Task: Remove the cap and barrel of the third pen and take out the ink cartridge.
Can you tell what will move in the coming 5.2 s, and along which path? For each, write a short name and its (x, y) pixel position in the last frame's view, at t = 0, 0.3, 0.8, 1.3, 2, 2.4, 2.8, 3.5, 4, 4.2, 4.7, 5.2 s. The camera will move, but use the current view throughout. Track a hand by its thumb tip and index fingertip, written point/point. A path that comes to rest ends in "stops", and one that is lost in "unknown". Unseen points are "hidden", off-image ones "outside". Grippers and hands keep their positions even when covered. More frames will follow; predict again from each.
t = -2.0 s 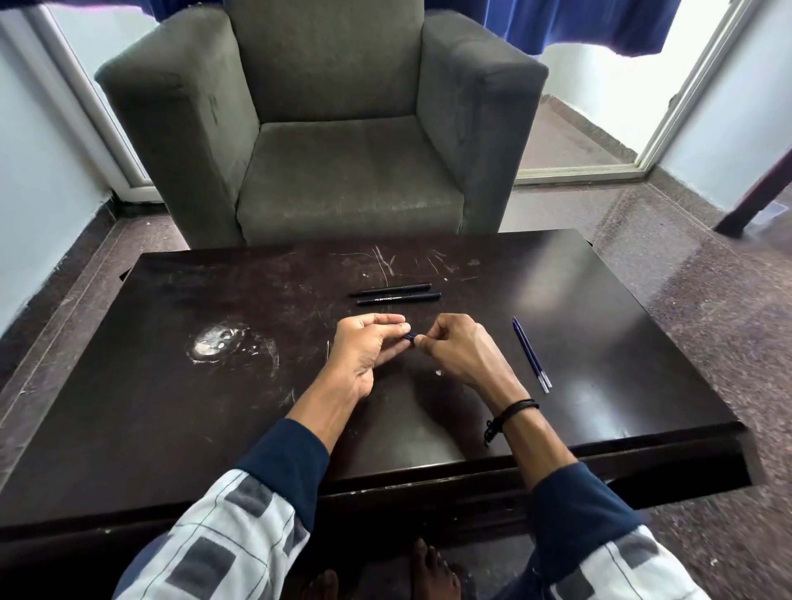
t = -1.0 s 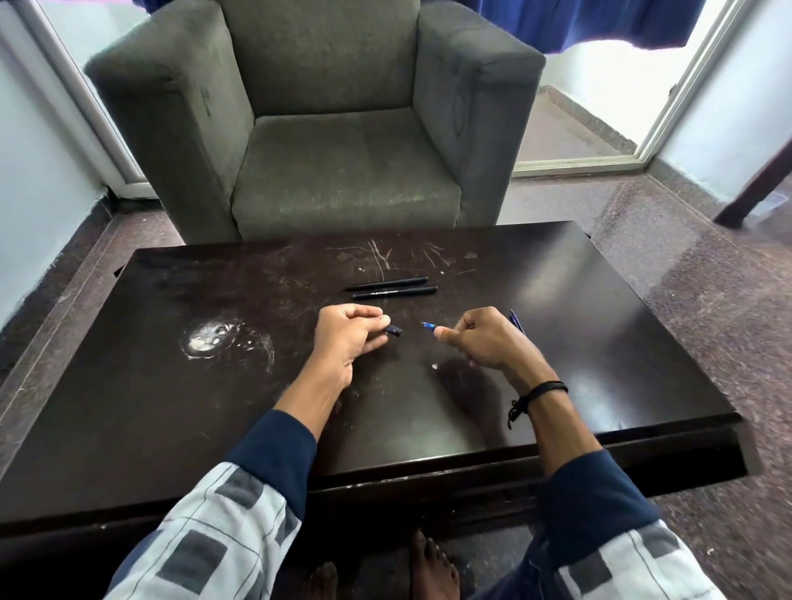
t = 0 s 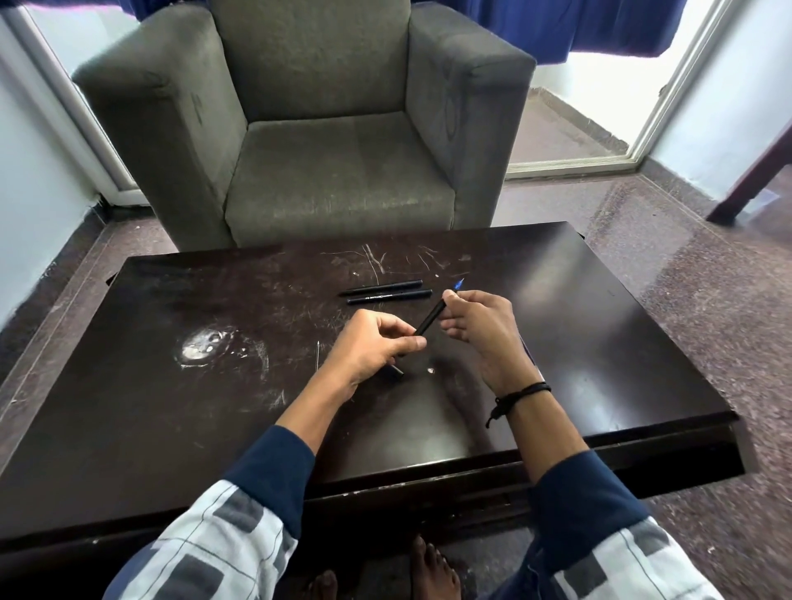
black pen barrel: (426, 323) (425, 329) (424, 334) (414, 332) (409, 332) stops
blue and black pen grip tip: (452, 293) (455, 302) (453, 308) (441, 312) (434, 320) (431, 319) (431, 320) (426, 324) stops
left hand: (427, 344)/(417, 339) (424, 351)/(416, 345) (414, 352)/(416, 354) (422, 351)/(410, 338) (399, 340)/(408, 332) (394, 338)/(406, 330) (393, 339)/(405, 331) (394, 340)/(406, 331) (393, 339)/(406, 330) (393, 340)/(406, 332) (396, 340)/(408, 330) (404, 337)/(409, 328)
right hand: (447, 290)/(443, 304) (451, 289)/(455, 310) (447, 296)/(449, 312) (441, 304)/(431, 312) (433, 309)/(434, 314) (433, 306)/(439, 315) (433, 309)/(437, 318) (433, 317)/(431, 316) (429, 318)/(433, 310) (431, 321)/(431, 312) (433, 323)/(428, 313) (427, 318)/(426, 320)

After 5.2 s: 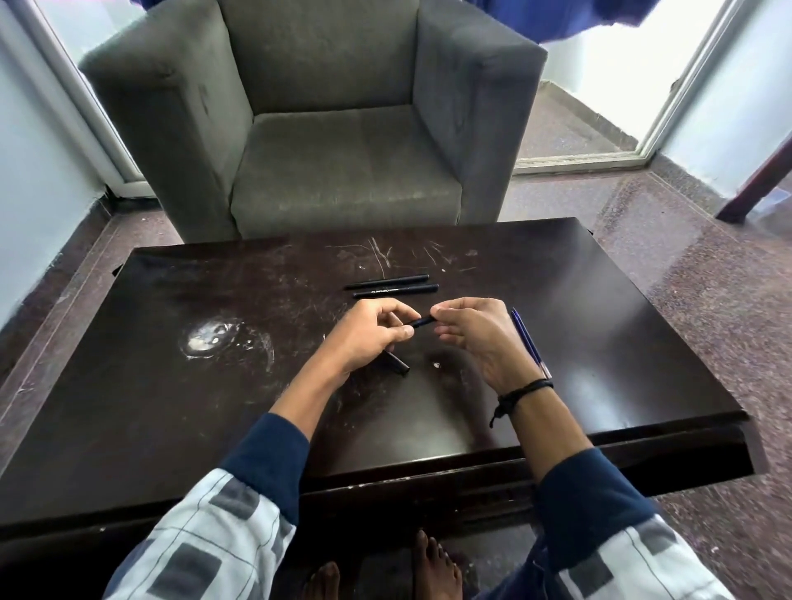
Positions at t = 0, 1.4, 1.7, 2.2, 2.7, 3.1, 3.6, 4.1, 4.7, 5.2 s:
black pen barrel: (412, 325) (409, 324) (408, 324) (408, 325) (408, 324) (406, 326) (405, 327) (406, 327) (384, 315) (390, 315)
blue and black pen grip tip: (428, 319) (426, 319) (426, 318) (426, 320) (425, 321) (420, 325) (424, 325) (433, 322) (459, 316) (442, 348)
blue ink cartridge: hidden hidden hidden hidden hidden hidden hidden (419, 324) (407, 305) (412, 303)
left hand: (411, 331)/(416, 322) (409, 331)/(415, 321) (408, 330)/(416, 319) (409, 331)/(416, 321) (407, 331)/(415, 321) (404, 334)/(420, 320) (404, 332)/(420, 322) (401, 331)/(418, 323) (378, 320)/(392, 312) (383, 319)/(398, 314)
right hand: (434, 312)/(433, 314) (433, 307)/(434, 314) (431, 300)/(432, 312) (430, 307)/(431, 317) (434, 312)/(432, 313) (429, 314)/(426, 315) (435, 323)/(429, 311) (444, 326)/(432, 306) (473, 317)/(461, 306) (446, 344)/(444, 339)

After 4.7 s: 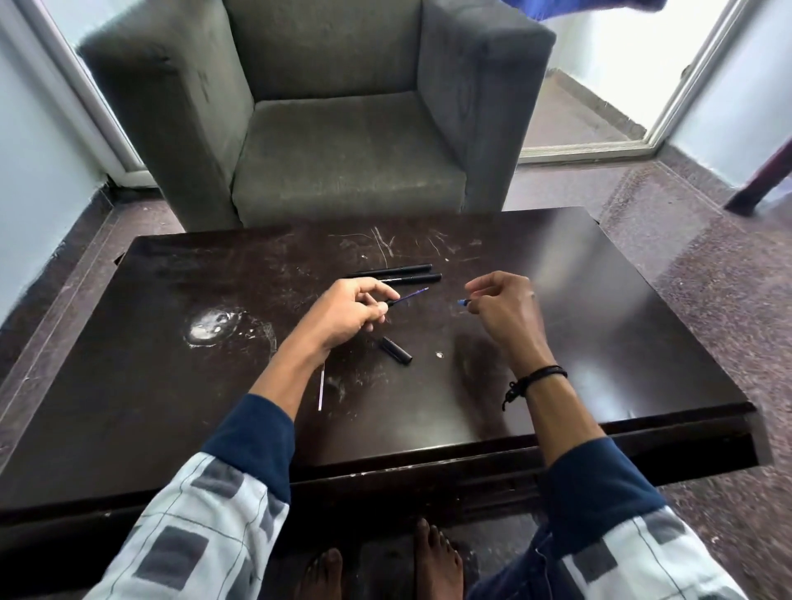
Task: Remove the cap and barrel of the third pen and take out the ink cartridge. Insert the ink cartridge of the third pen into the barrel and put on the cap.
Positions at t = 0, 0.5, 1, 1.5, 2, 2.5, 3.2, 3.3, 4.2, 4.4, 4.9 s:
black pen barrel: (387, 304) (393, 304) (402, 311) (403, 315) (406, 316) (406, 317) (405, 316) (402, 314) (345, 326) (345, 320) (307, 297)
blue and black pen grip tip: (465, 302) (449, 334) (438, 400) stops
blue ink cartridge: (411, 294) (415, 292) (422, 300) (424, 307) (434, 301) (443, 299) (444, 293) (451, 288) (441, 308) (432, 312) (372, 345)
left hand: (381, 309)/(395, 301) (387, 308)/(401, 303) (396, 311)/(412, 307) (399, 314)/(415, 311) (399, 318)/(416, 314) (400, 318)/(417, 315) (398, 316)/(415, 314) (394, 314)/(411, 312) (366, 294)/(382, 289) (363, 291)/(378, 288) (320, 268)/(332, 263)
right hand: (477, 307)/(465, 295) (450, 334)/(447, 328) (439, 288)/(437, 301) (436, 290)/(437, 299) (440, 288)/(443, 296) (444, 284)/(437, 295) (440, 289)/(440, 298) (451, 277)/(448, 289) (435, 291)/(438, 305) (424, 294)/(428, 311) (358, 327)/(371, 338)

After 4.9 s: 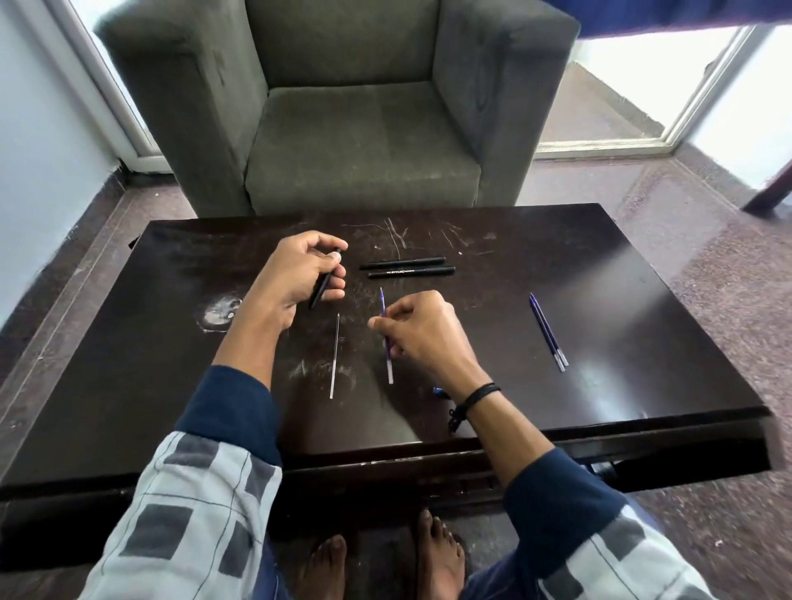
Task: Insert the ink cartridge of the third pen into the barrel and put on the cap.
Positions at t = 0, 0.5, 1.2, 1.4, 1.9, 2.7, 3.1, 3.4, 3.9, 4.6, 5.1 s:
black pen barrel: (321, 286) (344, 304) (347, 307) (352, 312) (343, 311) (314, 300) (315, 306) (314, 304) (314, 310) (337, 322) (341, 320)
blue ink cartridge: (386, 335) (474, 323) (549, 333) stops
black ink cartridge: (335, 356) (335, 356) (335, 356) (335, 356) (335, 356) (343, 362) (349, 367) (349, 366) (367, 309) (388, 300) (410, 278)
left hand: (335, 257)/(346, 252) (359, 276)/(371, 273) (364, 282)/(375, 278) (368, 285)/(378, 282) (363, 288)/(368, 281) (336, 285)/(346, 278) (341, 289)/(349, 281) (339, 288)/(348, 279) (339, 295)/(349, 290) (366, 319)/(379, 310) (365, 309)/(378, 302)
right hand: (371, 317)/(384, 328) (466, 313)/(475, 322) (548, 319)/(557, 319) (535, 289)/(542, 296) (393, 343)/(391, 338) (346, 370)/(332, 368) (353, 365)/(341, 367) (358, 358)/(347, 363) (383, 309)/(379, 307) (402, 299)/(400, 297) (433, 264)/(453, 263)

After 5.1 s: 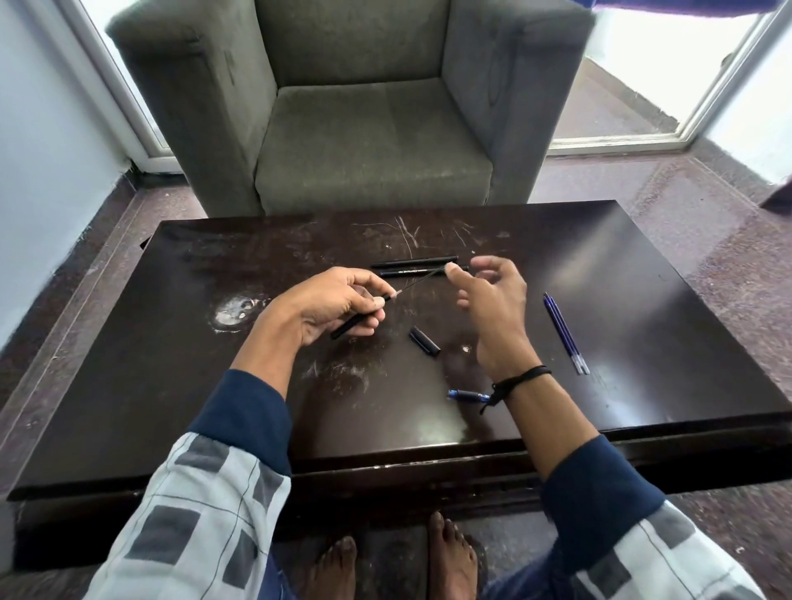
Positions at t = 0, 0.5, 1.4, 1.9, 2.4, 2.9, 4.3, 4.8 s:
black pen barrel: (354, 320) (371, 331) (362, 327) (364, 328) (368, 333) (366, 335) (370, 329) (370, 326)
blue and black pen grip tip: (468, 396) (468, 396) (468, 396) (465, 383) (464, 298) (451, 306) (428, 314) (429, 309)
black ink cartridge: (427, 277) (421, 297) (411, 295) (411, 298) (426, 312) (423, 314) hidden hidden
left hand: (378, 309)/(391, 301) (397, 321)/(409, 312) (386, 317)/(397, 307) (388, 318)/(399, 308) (392, 331)/(407, 321) (393, 332)/(408, 321) (403, 329)/(413, 318) (401, 325)/(411, 316)
right hand: (448, 263)/(468, 262) (417, 289)/(423, 298) (428, 289)/(440, 295) (463, 391)/(466, 379) (463, 302)/(467, 297) (453, 312)/(452, 304) (443, 318)/(440, 310) (437, 316)/(436, 306)

